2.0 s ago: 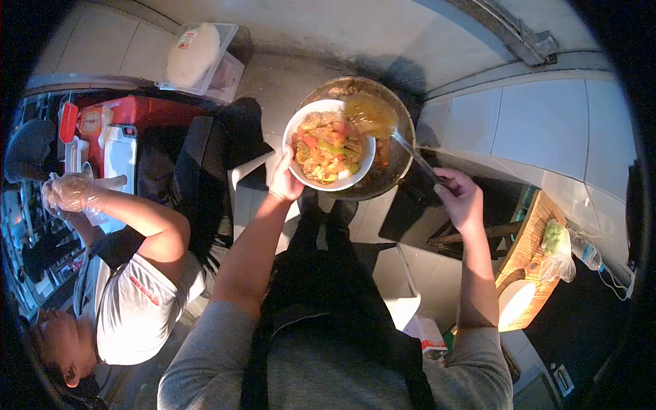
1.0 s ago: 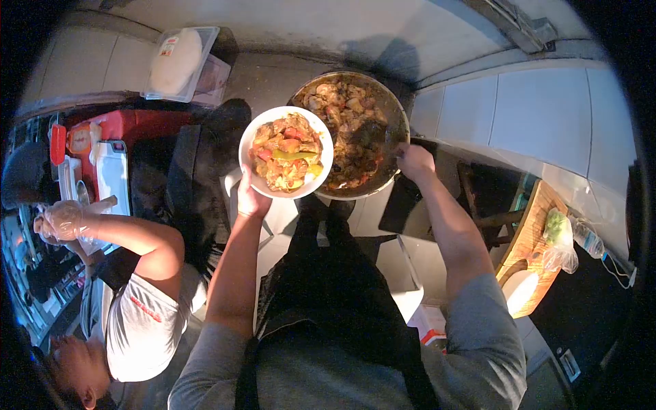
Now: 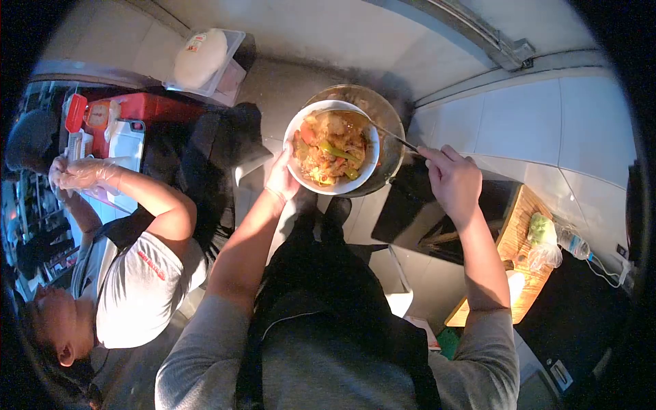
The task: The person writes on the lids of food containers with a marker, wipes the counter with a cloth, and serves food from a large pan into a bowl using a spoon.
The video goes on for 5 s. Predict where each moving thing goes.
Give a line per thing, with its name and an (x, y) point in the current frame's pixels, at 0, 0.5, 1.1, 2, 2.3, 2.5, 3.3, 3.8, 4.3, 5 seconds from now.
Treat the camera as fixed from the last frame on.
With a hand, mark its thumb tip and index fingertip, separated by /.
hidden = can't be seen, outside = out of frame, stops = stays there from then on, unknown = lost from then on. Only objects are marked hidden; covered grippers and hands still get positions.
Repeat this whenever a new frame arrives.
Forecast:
white bowl: (332, 148) (358, 166) (509, 244) (521, 247) stops
white bowl: (515, 285) (515, 285) (515, 285) (508, 294) (501, 311) (478, 311) (264, 189) (276, 177) (293, 155) (348, 147)
metal serving spoon: (377, 126) (442, 176) (537, 292) (539, 283) (531, 287) (534, 286) (371, 192) (356, 179) (356, 177) (374, 167)
left hand: (286, 141)/(305, 134) (298, 140)/(327, 134) (507, 223)/(504, 219) (495, 288)/(494, 264) (487, 301)/(494, 283) (455, 307)/(463, 284) (250, 217)/(241, 189) (256, 184)/(253, 174) (270, 156)/(266, 153) (322, 140)/(320, 140)
right hand: (434, 165)/(425, 149) (484, 250)/(483, 232) (514, 334)/(520, 330) (522, 316)/(526, 312) (516, 318)/(518, 313) (520, 322)/(522, 314) (387, 202)/(387, 196) (360, 197)/(365, 194) (365, 202)/(371, 197) (396, 203)/(398, 191)

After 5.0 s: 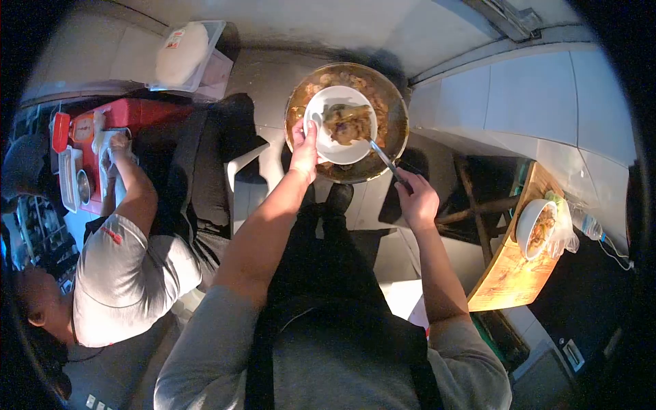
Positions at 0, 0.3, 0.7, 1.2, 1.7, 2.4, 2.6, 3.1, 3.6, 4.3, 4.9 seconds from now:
white bowl: (340, 125) (322, 122) (313, 128) (279, 145) (282, 196) (273, 197) (270, 196) (264, 195) (263, 189) (270, 190) (287, 162)
metal serving spoon: (373, 146) (363, 129) (362, 124) (418, 139) (379, 174) (346, 166) (339, 156) (339, 174) (336, 166) (347, 162) (364, 168)
left hand: (312, 120)/(310, 121) (283, 123)/(289, 122) (272, 129)/(293, 125) (233, 155)/(257, 144) (240, 202)/(262, 192) (232, 204)/(253, 192) unknown
right hand: (400, 184)/(402, 171) (401, 171)/(393, 156) (402, 170)/(395, 152) (444, 166)/(439, 154) (408, 187)/(407, 180) (371, 187)/(371, 183) (358, 171)/(360, 169) (356, 192)/(360, 187) (345, 195)/(350, 189) (348, 180)/(354, 176) (374, 202)/(379, 191)

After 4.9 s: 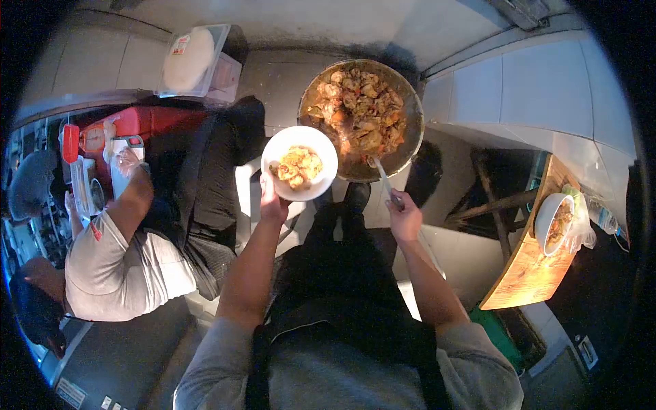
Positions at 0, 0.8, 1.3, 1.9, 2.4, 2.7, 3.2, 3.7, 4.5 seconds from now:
white bowl: (299, 163) (335, 143) (299, 160) (300, 207) (290, 203) (287, 199) (289, 194) (292, 193) (292, 183)
metal serving spoon: (379, 167) (377, 146) (395, 161) (356, 186) (354, 167) (359, 162) (356, 165) (361, 165) (353, 155)
left hand: (265, 173)/(278, 161) (291, 144)/(301, 137) (257, 168)/(278, 154) (262, 212)/(281, 203) (249, 208)/(270, 197) (246, 203)/(268, 192) (246, 200)/(268, 188) (250, 199)/(270, 187) (251, 190)/(266, 178)
right hand: (390, 202)/(396, 190) (422, 196)/(412, 177) (415, 202)/(413, 185) (365, 208)/(364, 201) (357, 192)/(360, 183) (371, 193)/(373, 182) (362, 192)/(365, 184) (376, 196)/(374, 186) (358, 172)/(364, 167)

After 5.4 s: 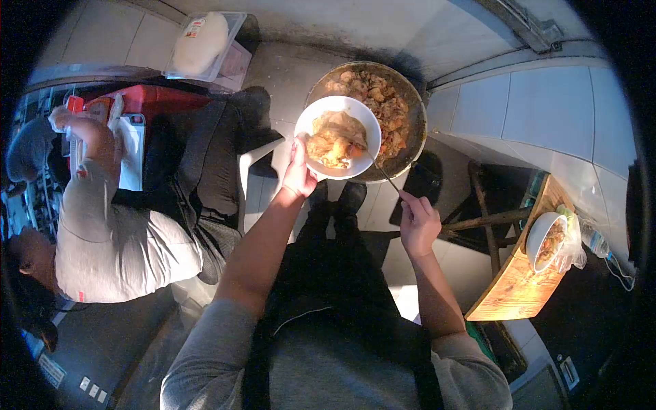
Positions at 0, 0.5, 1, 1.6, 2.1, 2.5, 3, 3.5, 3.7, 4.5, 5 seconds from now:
white bowl: (337, 137) (323, 147) (287, 186) (290, 178) (286, 176) (296, 160) (329, 143) (311, 145) (295, 157) (279, 172) (293, 160)
metal serving spoon: (373, 161) (397, 152) (374, 164) (363, 146) (358, 148) (371, 152) (372, 158) (378, 150) (381, 143) (357, 146) (378, 153)
left hand: (293, 138)/(309, 133) (279, 147)/(305, 140) (248, 189)/(269, 179) (247, 180)/(270, 171) (244, 180)/(265, 170) (257, 165)/(275, 155) (286, 143)/(303, 136) (265, 146)/(292, 139) (254, 160)/(271, 152) (238, 175)/(262, 164) (252, 162)/(272, 154)
right hand: (408, 205)/(406, 194) (417, 207)/(420, 194) (388, 193)/(387, 188) (384, 159)/(387, 159) (369, 170)/(371, 161) (392, 197)/(395, 184) (409, 199)/(402, 184) (405, 203)/(407, 186) (406, 184)/(407, 169) (368, 167)/(370, 160) (403, 201)/(405, 188)

